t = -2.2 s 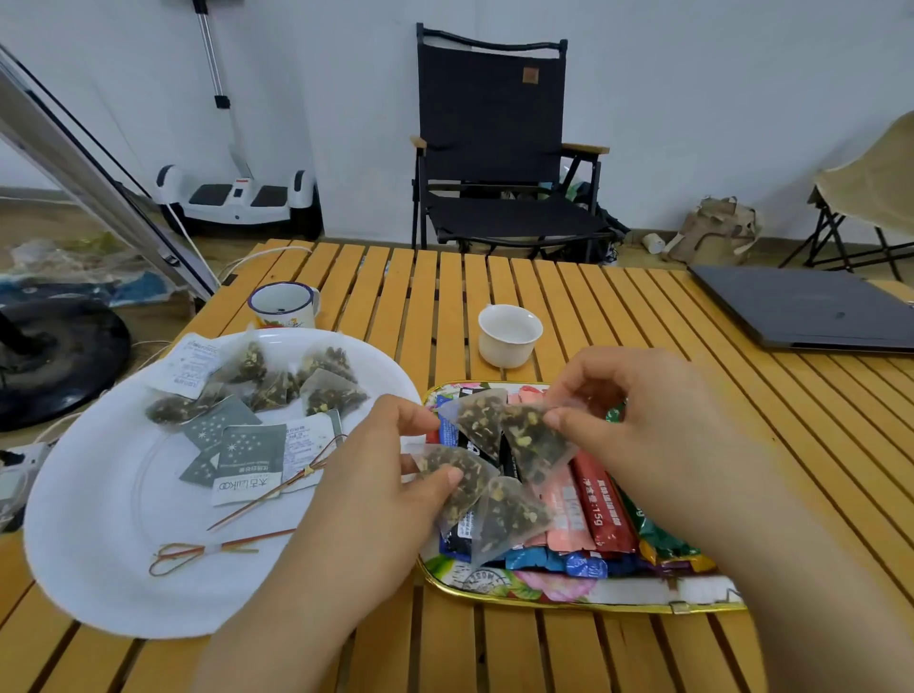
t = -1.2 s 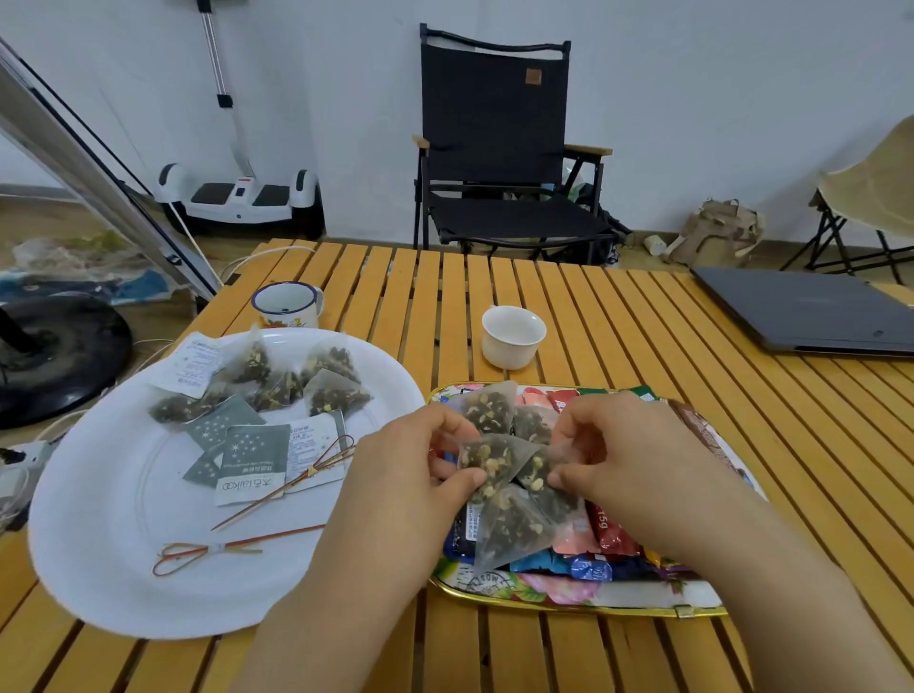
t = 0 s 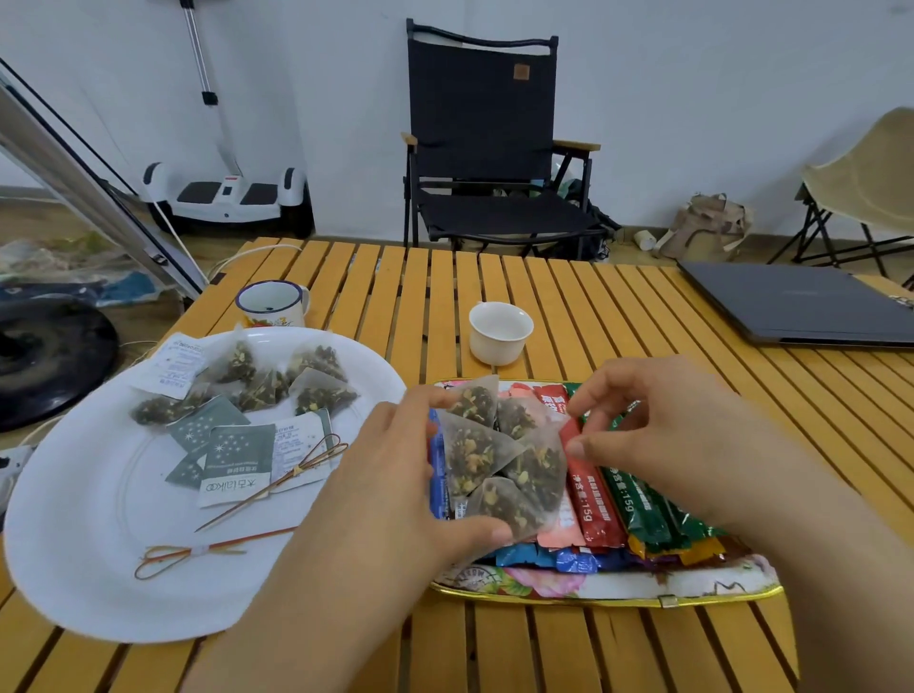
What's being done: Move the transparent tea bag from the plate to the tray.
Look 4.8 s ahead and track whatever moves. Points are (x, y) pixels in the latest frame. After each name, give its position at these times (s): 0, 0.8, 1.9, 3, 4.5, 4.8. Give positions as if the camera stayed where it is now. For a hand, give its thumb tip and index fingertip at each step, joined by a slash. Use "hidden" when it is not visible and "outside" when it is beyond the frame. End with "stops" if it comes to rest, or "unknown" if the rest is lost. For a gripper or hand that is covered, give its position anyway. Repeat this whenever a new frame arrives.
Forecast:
transparent pyramid tea bag: (161, 409) hidden hidden hidden (489, 417) (478, 405)
pair of transparent tea bags: (320, 380) (320, 380) (310, 374) (336, 371) (548, 386) (542, 390)
left hand: (524, 521)/(473, 387) (172, 448)/(188, 414) (180, 431)/(151, 392) (184, 344)/(215, 325) (487, 380)/(519, 361) (463, 370)/(481, 341)
right hand: (552, 434)/(562, 413) (315, 479)/(288, 455) (338, 436)/(289, 369) (352, 368)/(331, 365) (563, 364)/(555, 386) (567, 357)/(560, 384)

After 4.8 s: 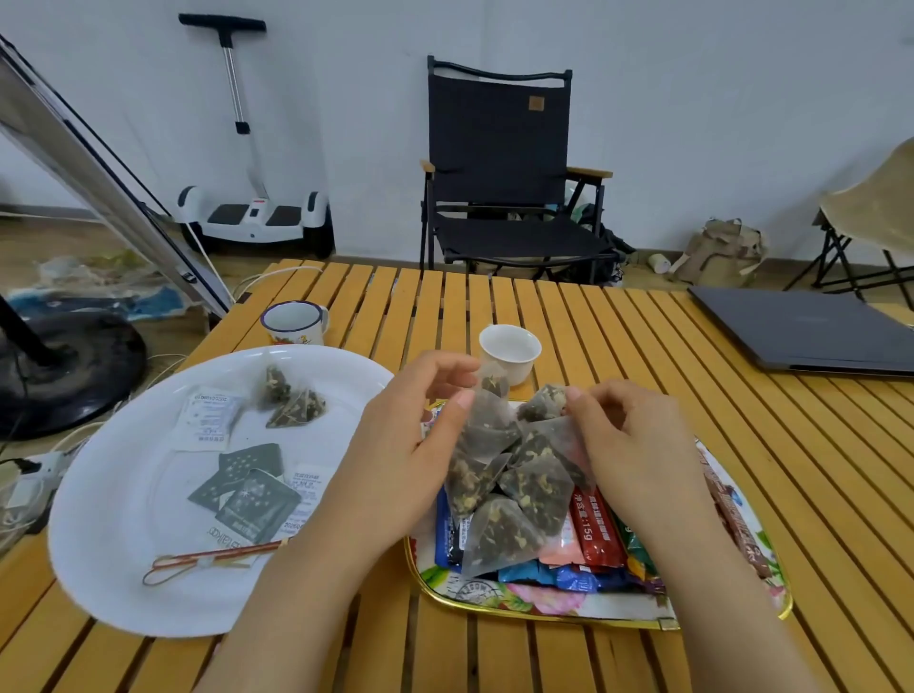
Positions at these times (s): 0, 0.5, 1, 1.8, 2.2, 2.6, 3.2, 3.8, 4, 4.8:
pair of transparent tea bags: (288, 399) (288, 399) (288, 399) (288, 399) (288, 399) (288, 399) (288, 399) (290, 408) (289, 403) (349, 401)
left hand: (470, 391)/(487, 364) (462, 390)/(469, 357) (440, 386)/(457, 365) (527, 486)/(486, 378) (471, 404)/(465, 367) (239, 411)/(264, 393) (280, 427)/(306, 387) (253, 416)/(283, 404) (263, 419)/(287, 391) (321, 393)/(342, 381)
right hand: (570, 381)/(564, 406) (577, 384)/(560, 403) (570, 366)/(547, 394) (568, 443)/(562, 444) (580, 406)/(584, 388) (355, 432)/(344, 396) (295, 512)/(280, 485) (308, 513)/(288, 481) (305, 518)/(284, 481) (339, 385)/(317, 348)

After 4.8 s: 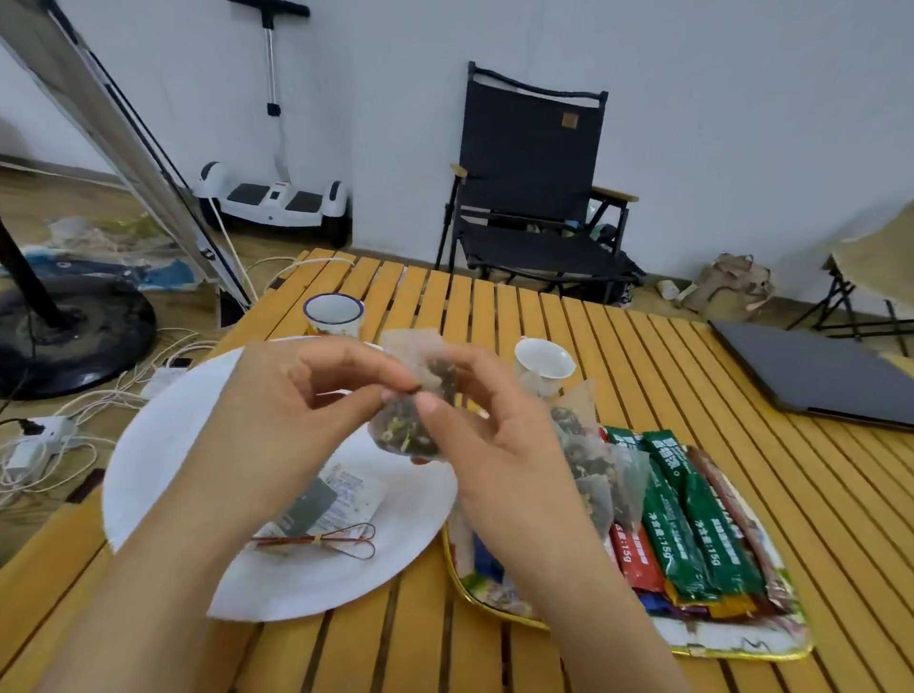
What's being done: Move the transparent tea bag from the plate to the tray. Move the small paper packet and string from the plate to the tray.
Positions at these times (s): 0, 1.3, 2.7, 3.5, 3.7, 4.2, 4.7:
pair of transparent tea bags: (414, 404) (615, 470) (637, 474) stops
green and white paper packets: hidden hidden hidden (298, 483) (307, 490) (312, 469) (314, 450)
white printed paper packet: (351, 503) (351, 503) (351, 503) (351, 503) (354, 493) (377, 475) (378, 468)
left hand: (395, 395)/(427, 387) (606, 459)/(616, 447) (595, 451)/(600, 459) (298, 495)/(285, 435) (309, 498)/(280, 432) (314, 463)/(307, 454) (307, 443)/(309, 436)
right hand: (423, 390)/(404, 352) (671, 412)/(653, 392) (677, 461)/(687, 439) (334, 503)/(351, 481) (336, 496)/(360, 465) (390, 463)/(393, 469) (395, 453)/(378, 456)

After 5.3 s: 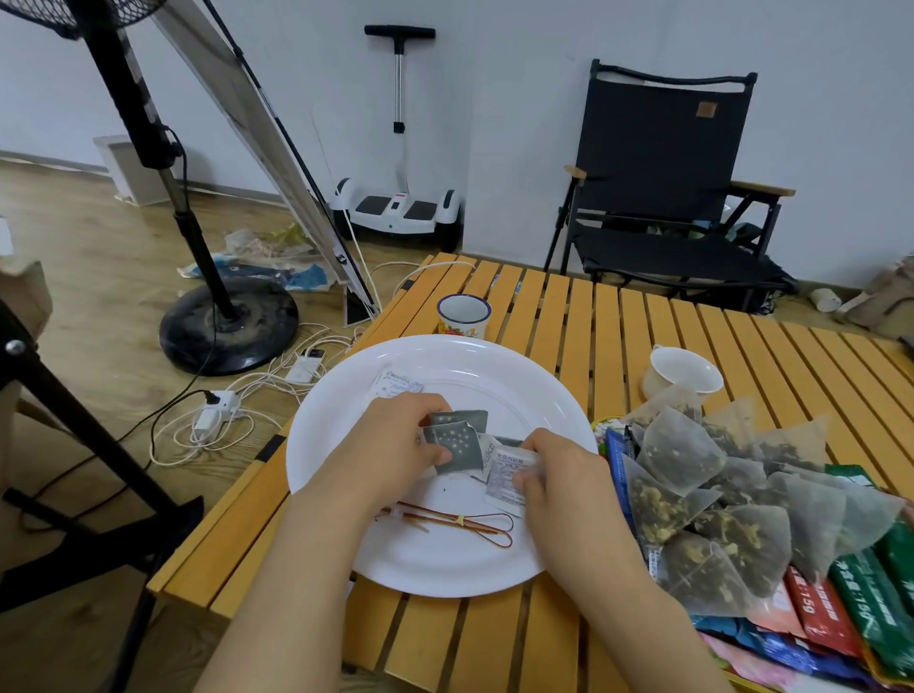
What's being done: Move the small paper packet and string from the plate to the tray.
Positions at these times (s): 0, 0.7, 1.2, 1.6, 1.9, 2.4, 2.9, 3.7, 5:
green and white paper packets: (457, 442) (466, 465) (483, 474) (485, 472) (480, 485) (481, 480) (485, 474) (500, 452) (498, 453)
white printed paper packet: (396, 384) (396, 384) (396, 384) (396, 384) (396, 384) (410, 392) (422, 462) (420, 470) (477, 491)
left hand: (452, 447)/(458, 432) (465, 474)/(482, 442) (488, 489)/(488, 453) (490, 490)/(486, 456) (476, 512)/(482, 467) (413, 410)/(424, 412) (426, 458)/(411, 428) (415, 440)/(416, 446) (485, 463)/(470, 456)
right hand: (527, 464)/(512, 465) (530, 460)/(516, 435) (515, 458)/(520, 450) (513, 478)/(503, 448) (505, 465)/(491, 472) (515, 465)/(505, 483) (519, 456)/(520, 480) (531, 442)/(539, 477) (504, 461)/(522, 475)

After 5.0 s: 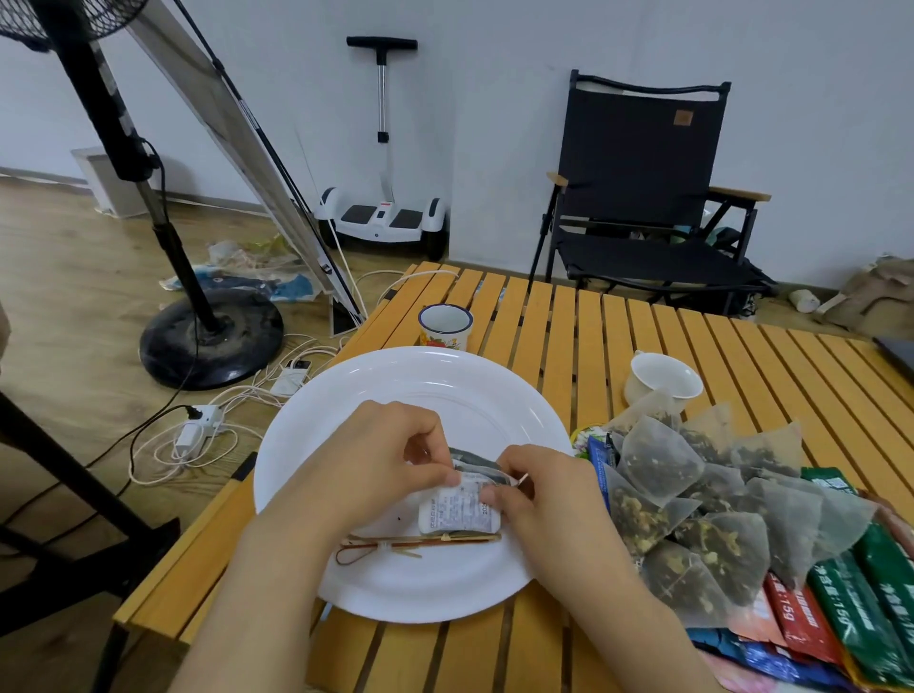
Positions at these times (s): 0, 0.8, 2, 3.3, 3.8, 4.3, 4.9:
green and white paper packets: (478, 466) outside (859, 509) (878, 520) stops
white printed paper packet: (457, 506) (899, 465) (842, 478) (849, 485) stops
looped red string, yellow tie: (450, 536) hidden hidden (433, 541) (452, 517) (874, 414) outside
looped red string, white tie: (390, 544) hidden hidden (389, 539) (403, 509) (759, 431) outside
left hand: (465, 477)/(449, 470) outside/(849, 366) (807, 518)/(794, 515) (374, 565)/(393, 535) (389, 500)/(402, 501) (766, 455)/(705, 409) outside
right hand: (484, 474)/(502, 487) (857, 452)/(860, 468) (867, 469)/(834, 473) (479, 547)/(448, 529) (495, 507)/(468, 507) outside/(880, 438) outside

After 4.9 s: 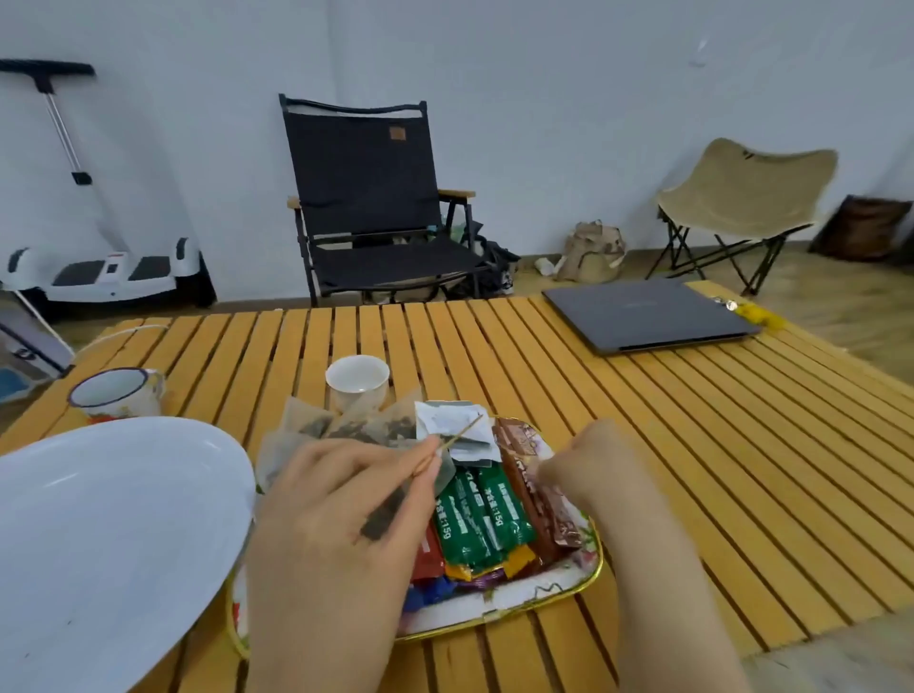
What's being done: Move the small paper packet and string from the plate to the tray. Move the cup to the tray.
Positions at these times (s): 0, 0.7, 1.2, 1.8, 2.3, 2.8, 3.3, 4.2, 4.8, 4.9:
looped red string, yellow tie: (540, 472) (500, 507) stops
looped red string, white tie: (437, 450) (403, 444) (409, 448) (546, 464) (541, 483) (526, 498) (502, 521) stops
gold-rimmed floral tray: (417, 529) (417, 529) (417, 529) (417, 529) (417, 529) (417, 529) (417, 529) (407, 522) (387, 515) (389, 515)
left hand: (442, 477)/(435, 441) (388, 450)/(385, 436) (439, 470)/(418, 433) (412, 465)/(412, 438) (407, 481)/(409, 448) (327, 458)/(327, 451) (176, 615)/(173, 646) (216, 608)/(222, 605) (187, 596)/(182, 576) (189, 593)/(182, 566)
right hand: (530, 470)/(563, 474) (474, 440)/(461, 437) (480, 398)/(471, 396) (540, 439)/(537, 446) (535, 455)/(535, 463) (465, 388)/(457, 405) (604, 446)/(590, 455) (571, 500)/(558, 496) (554, 494)/(537, 495) (554, 492)/(537, 495)

